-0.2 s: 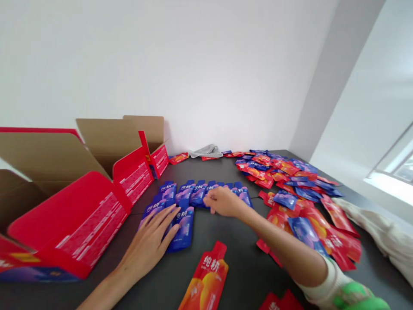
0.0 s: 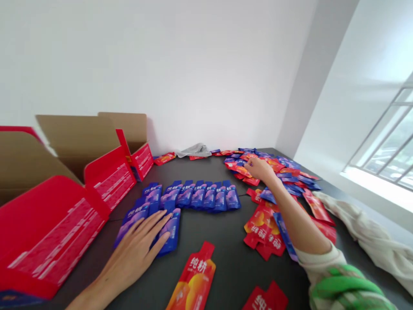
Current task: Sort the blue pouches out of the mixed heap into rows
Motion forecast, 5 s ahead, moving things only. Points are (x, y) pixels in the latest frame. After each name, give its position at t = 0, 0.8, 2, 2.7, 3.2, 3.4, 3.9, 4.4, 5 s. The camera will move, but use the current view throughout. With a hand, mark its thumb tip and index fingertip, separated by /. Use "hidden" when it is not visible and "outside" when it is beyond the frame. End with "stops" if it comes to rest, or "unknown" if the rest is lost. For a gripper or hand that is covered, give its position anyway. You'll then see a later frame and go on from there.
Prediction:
blue pouch: hidden hidden (285, 178) (193, 231) (192, 255) (176, 291) (202, 268) (209, 216) (187, 223)
left hand: (166, 238)/(171, 216) (165, 237)/(172, 218) (163, 236)/(170, 217) (194, 262)/(192, 280) (160, 243)/(140, 277) (167, 250)/(165, 257) (185, 253)/(172, 274) outside/(215, 257) outside/(226, 272)
right hand: (246, 168)/(247, 171) (279, 178)/(283, 171) (287, 173)/(289, 178) (218, 226)/(220, 228) (205, 270)/(206, 260) outside (200, 232)/(202, 250) (212, 197)/(217, 210) (197, 210)/(201, 223)

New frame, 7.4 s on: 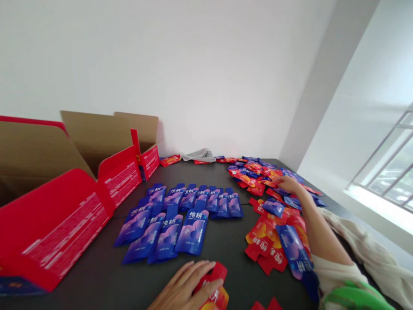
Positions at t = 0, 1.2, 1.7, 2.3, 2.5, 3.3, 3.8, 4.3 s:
blue pouch: hidden hidden hidden hidden (206, 235) (201, 272) (210, 275) (223, 230)
right hand: (279, 186)/(272, 183) (279, 180)/(278, 175) (275, 178)/(276, 179) (265, 192)/(268, 202) (205, 281)/(207, 292) (210, 240)/(221, 256) (218, 225)/(222, 251) (223, 201)/(232, 216)

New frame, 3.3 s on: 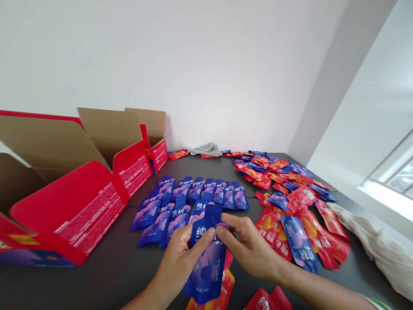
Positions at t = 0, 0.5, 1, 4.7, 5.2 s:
blue pouch: (206, 257) (215, 259) (229, 220) hidden hidden
left hand: (217, 230)/(217, 240) (227, 248)/(226, 251) (214, 241)/(216, 233) unknown
right hand: (215, 228)/(226, 244) (223, 214)/(227, 239) (228, 193)/(237, 207) unknown

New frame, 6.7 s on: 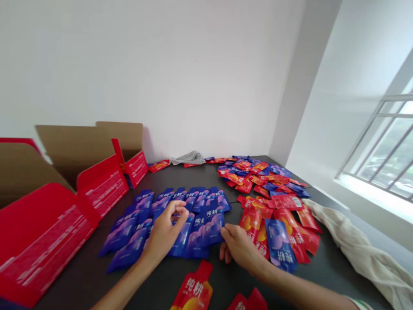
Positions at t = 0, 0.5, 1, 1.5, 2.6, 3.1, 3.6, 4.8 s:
blue pouch: (209, 230) (215, 228) (218, 228) (213, 230) (217, 232) stops
blue pouch: hidden hidden hidden hidden hidden hidden (267, 176) (222, 207)
left hand: (188, 211)/(187, 206) (202, 235)/(205, 216) (202, 237)/(206, 218) (202, 236)/(205, 217) (202, 235)/(205, 217) (202, 234)/(205, 217) (210, 225)/(217, 218) (225, 246)/(228, 259)
right hand: (221, 231)/(221, 243) (228, 233)/(228, 243) (229, 233)/(233, 241) (224, 236)/(235, 252) (272, 197)/(270, 194) (275, 186)/(273, 184) (278, 179)/(280, 185) (228, 191)/(238, 201)

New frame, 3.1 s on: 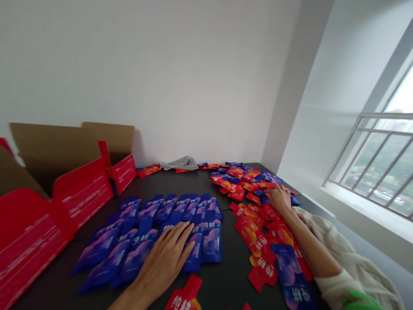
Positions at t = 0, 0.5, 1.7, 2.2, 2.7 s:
blue pouch: hidden (260, 183) (214, 215) (225, 235) (233, 224)
left hand: (192, 245)/(196, 226) (201, 235)/(209, 227) (216, 257)/(219, 272) (215, 273)/(222, 253) (213, 271)/(217, 242)
right hand: (267, 193)/(265, 192) (270, 187)/(272, 193) (221, 199)/(231, 209) (225, 219)/(233, 222) (229, 209)/(240, 211)

